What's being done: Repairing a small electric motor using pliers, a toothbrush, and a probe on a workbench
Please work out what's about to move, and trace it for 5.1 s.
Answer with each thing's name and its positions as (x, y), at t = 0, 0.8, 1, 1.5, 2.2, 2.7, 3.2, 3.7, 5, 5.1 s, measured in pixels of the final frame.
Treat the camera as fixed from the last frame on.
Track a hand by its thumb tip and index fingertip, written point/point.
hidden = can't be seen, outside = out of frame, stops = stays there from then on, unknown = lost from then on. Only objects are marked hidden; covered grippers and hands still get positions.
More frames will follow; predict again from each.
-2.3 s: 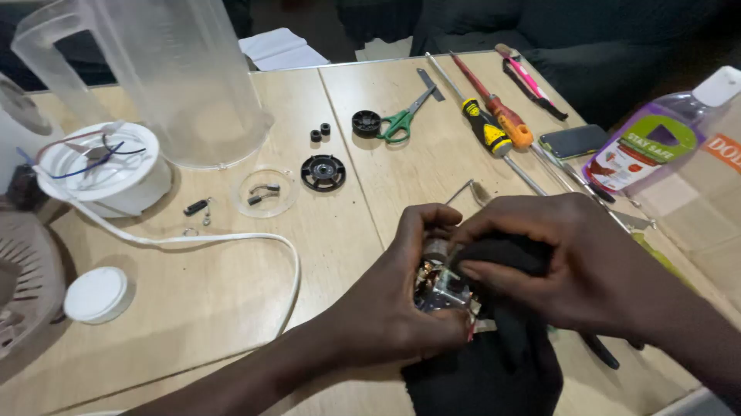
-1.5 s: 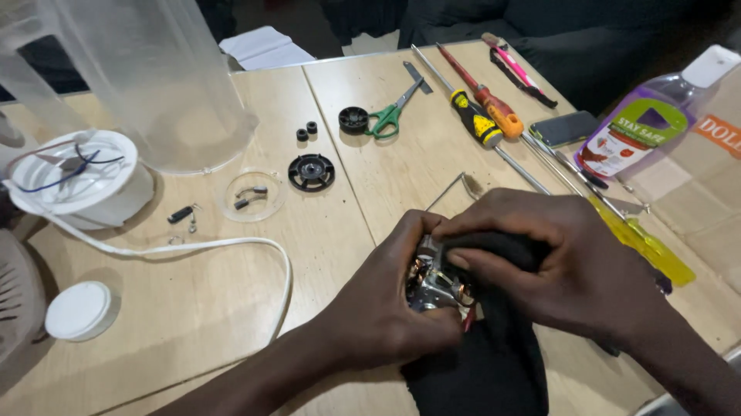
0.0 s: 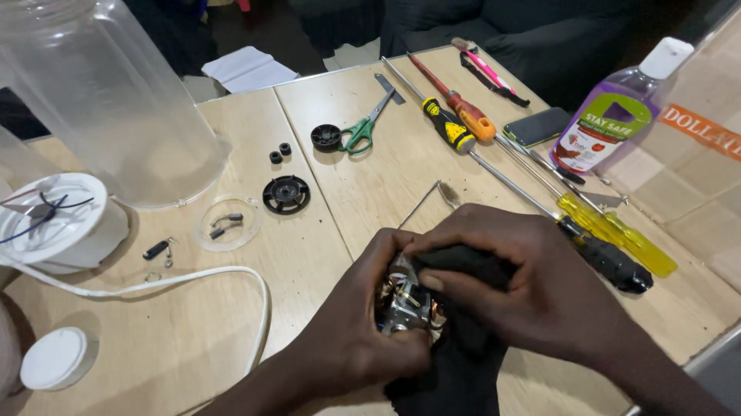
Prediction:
small metal electric motor: (408, 303) (412, 296) (406, 298) (410, 300) (422, 296) (412, 294) (416, 295) (415, 300) (408, 300) (408, 297)
black cloth: (457, 358) (465, 350) (462, 358) (474, 370) (492, 395) (474, 385) (484, 367) (478, 370) (447, 371) (447, 367)
thin metal probe rod: (415, 209) (415, 209) (415, 209) (415, 209) (415, 209) (415, 209) (403, 222) (536, 201) (539, 366) (457, 309)
left hand: (419, 331)/(431, 272) (426, 339)/(438, 259) (437, 341)/(439, 262) (437, 343)/(444, 262) (428, 335)/(438, 256) (451, 334)/(442, 262) (454, 331)/(446, 260) (455, 337)/(447, 269) (438, 327)/(446, 284) (434, 325)/(444, 281)
right hand: (421, 277)/(402, 253) (457, 250)/(475, 229) (445, 275)/(457, 245) (489, 296)/(469, 273) (524, 341)/(524, 319) (524, 322)/(476, 315) (427, 213)/(421, 218) (516, 141)/(553, 116) (494, 328)/(482, 337) (498, 335)/(481, 333)

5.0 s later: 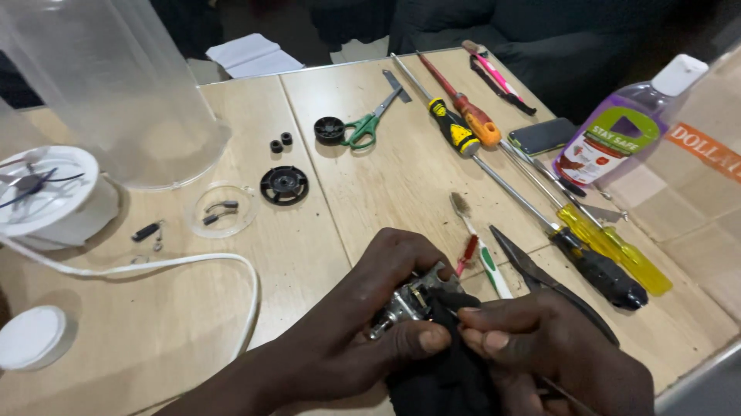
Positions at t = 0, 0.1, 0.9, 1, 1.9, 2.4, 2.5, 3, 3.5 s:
small metal electric motor: (410, 300) (410, 297) (418, 295) (416, 301) (427, 294) (422, 298) stops
black cloth: (446, 376) (447, 372) (437, 370) (446, 373) (447, 363) (456, 356) (462, 351) (461, 358) (444, 368)
thin metal probe rod: (538, 377) (457, 313) (445, 303) (444, 302) (442, 306) (447, 308) (462, 318) (473, 313) (456, 316)
right hand: (493, 335)/(481, 343) (496, 343)/(480, 339) (461, 366)/(439, 334) (490, 347)/(464, 344) (465, 363)/(444, 332) (489, 369)/(487, 344) (500, 361)/(508, 344) (513, 362)/(533, 340) (496, 375)/(483, 333)

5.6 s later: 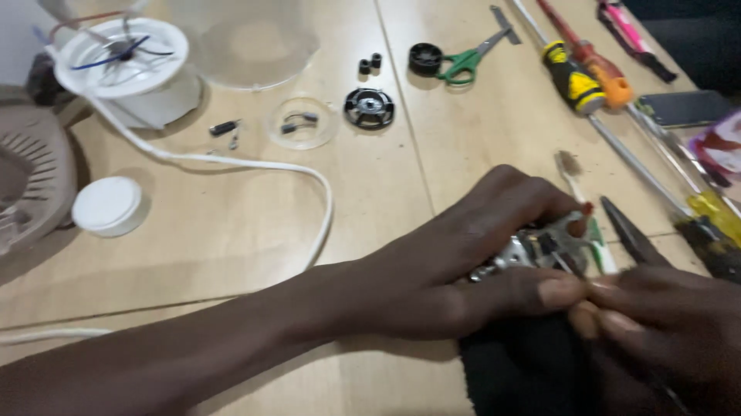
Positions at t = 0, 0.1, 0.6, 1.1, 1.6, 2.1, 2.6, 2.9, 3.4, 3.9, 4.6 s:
small metal electric motor: (533, 251) (548, 248) (576, 243) (595, 240) (608, 256) (611, 259) (590, 260) (569, 276) (560, 276) (557, 271) (556, 264)
black cloth: (527, 367) (533, 368) (576, 357) (595, 360) (612, 375) (659, 371) (625, 376) (624, 396) (610, 387) (607, 366) (604, 357)
thin metal probe rod: (570, 270) (631, 363) (565, 282) (662, 361) (637, 336) outside outside outside (715, 378) (614, 322) (673, 409)
left hand: (560, 284)/(583, 224) (569, 287)/(590, 224) (615, 271)/(600, 237) (634, 273)/(610, 241) (648, 284)/(609, 249) (668, 304)/(619, 256) (639, 314)/(612, 254) (616, 378)/(598, 257) (590, 386)/(586, 247) (593, 377)/(589, 247) (587, 360)/(585, 244)
right hand: (614, 317)/(578, 293) (579, 302)/(564, 316) (593, 348)/(600, 289) (580, 291)/(573, 314) (594, 335)/(638, 337) outside outside outside/(687, 312) (597, 316)/(646, 328) (587, 352)/(603, 327) (595, 344)/(550, 308)

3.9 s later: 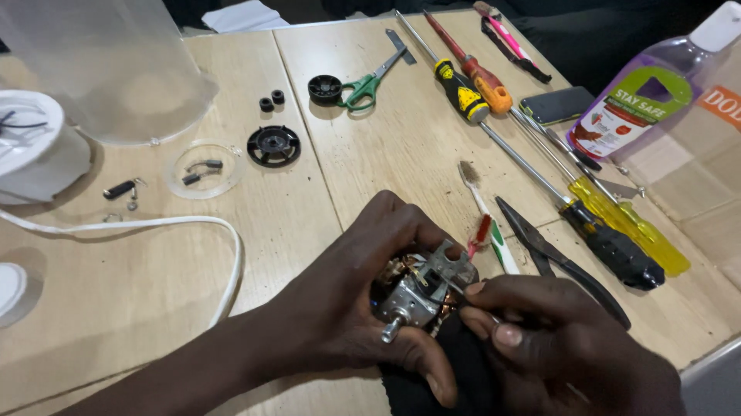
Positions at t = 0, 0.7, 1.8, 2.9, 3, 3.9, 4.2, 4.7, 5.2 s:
black cloth: (463, 370) (458, 363) (460, 357) (468, 355) (472, 357) (469, 357) (465, 338) (472, 332) (466, 326)
thin metal probe rod: (496, 319) (571, 380) (477, 299) (563, 346) (565, 335) (456, 304) (513, 359) (454, 315) (445, 318)
left hand: (445, 384)/(452, 263) (434, 372)/(449, 260) (433, 356)/(451, 260) (443, 376)/(456, 256) (444, 378)/(454, 256) (458, 378)/(456, 265) (457, 368)/(452, 259) (456, 346)/(461, 266) (449, 340)/(461, 266)
right hand: (480, 349)/(486, 326) (506, 334)/(471, 306) (518, 330)/(489, 296) (515, 367)/(497, 309) (507, 353)/(500, 310) (483, 334)/(486, 357) (474, 329)/(446, 320) (496, 354)/(480, 329) (489, 360)/(460, 316)

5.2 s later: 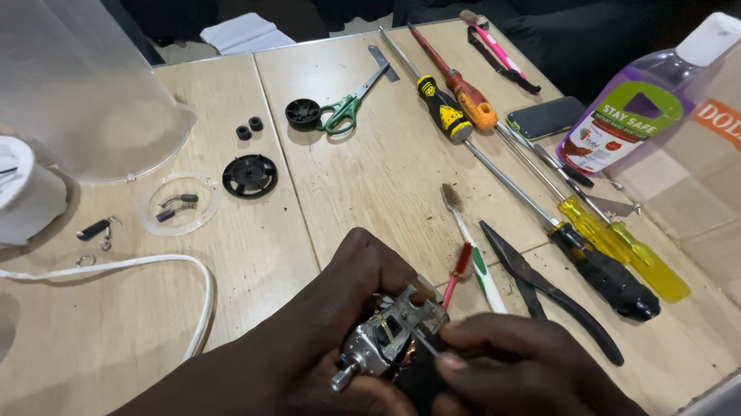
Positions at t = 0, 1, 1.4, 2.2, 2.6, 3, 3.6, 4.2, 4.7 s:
black cloth: (419, 381) (422, 391) (417, 390) (414, 388) (414, 387) (438, 381) (416, 393) (419, 398) (417, 401)
thin metal probe rod: (428, 346) (441, 333) (443, 337) (439, 341) (440, 340) (445, 338) (454, 334) (481, 336) (462, 333)
left hand: (382, 414)/(427, 305) outside/(415, 302) outside/(414, 304) outside/(420, 302) outside/(418, 300) outside/(415, 305) outside/(414, 302) outside/(402, 293) outside/(403, 316)
right hand: (473, 391)/(444, 343) (505, 394)/(467, 341) (509, 393)/(472, 344) (503, 394)/(465, 345) (500, 387)/(462, 350) (540, 381)/(518, 347) (492, 375)/(464, 351) (519, 390)/(492, 341) (490, 370)/(474, 332)

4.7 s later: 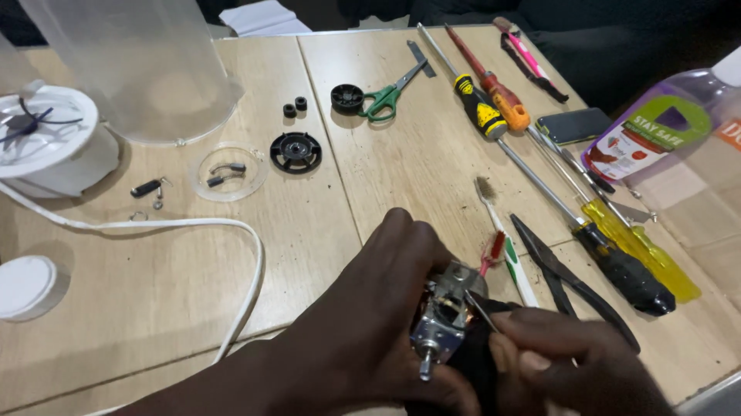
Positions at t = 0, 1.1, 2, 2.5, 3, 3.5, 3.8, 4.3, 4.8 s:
small metal electric motor: (446, 311) (442, 317) (448, 299) (445, 302) (442, 304) (445, 302) (441, 305) (457, 280) (474, 283)
black cloth: (472, 361) (480, 368) (500, 355) (499, 356) (496, 355) (494, 360) (483, 363) (444, 385) (384, 362)
thin metal probe rod: (486, 318) (554, 386) (594, 229) (597, 232) (601, 236) (604, 241) (621, 254) (660, 292) (635, 309)
left hand: (482, 404)/(458, 287) (461, 407)/(468, 294) (463, 369)/(476, 266) (459, 369)/(476, 269) (454, 366)/(472, 266) (455, 376)/(468, 273) (449, 372)/(467, 274) (430, 296)/(468, 229) (415, 234)/(416, 258)
right hand: (512, 353)/(498, 318) (524, 367)/(511, 369) (499, 268)/(506, 265) (493, 271)/(526, 267) (495, 279)/(491, 280) (502, 266)/(507, 264) (508, 267)/(501, 265) (599, 263)/(607, 280) (577, 292)/(582, 301)

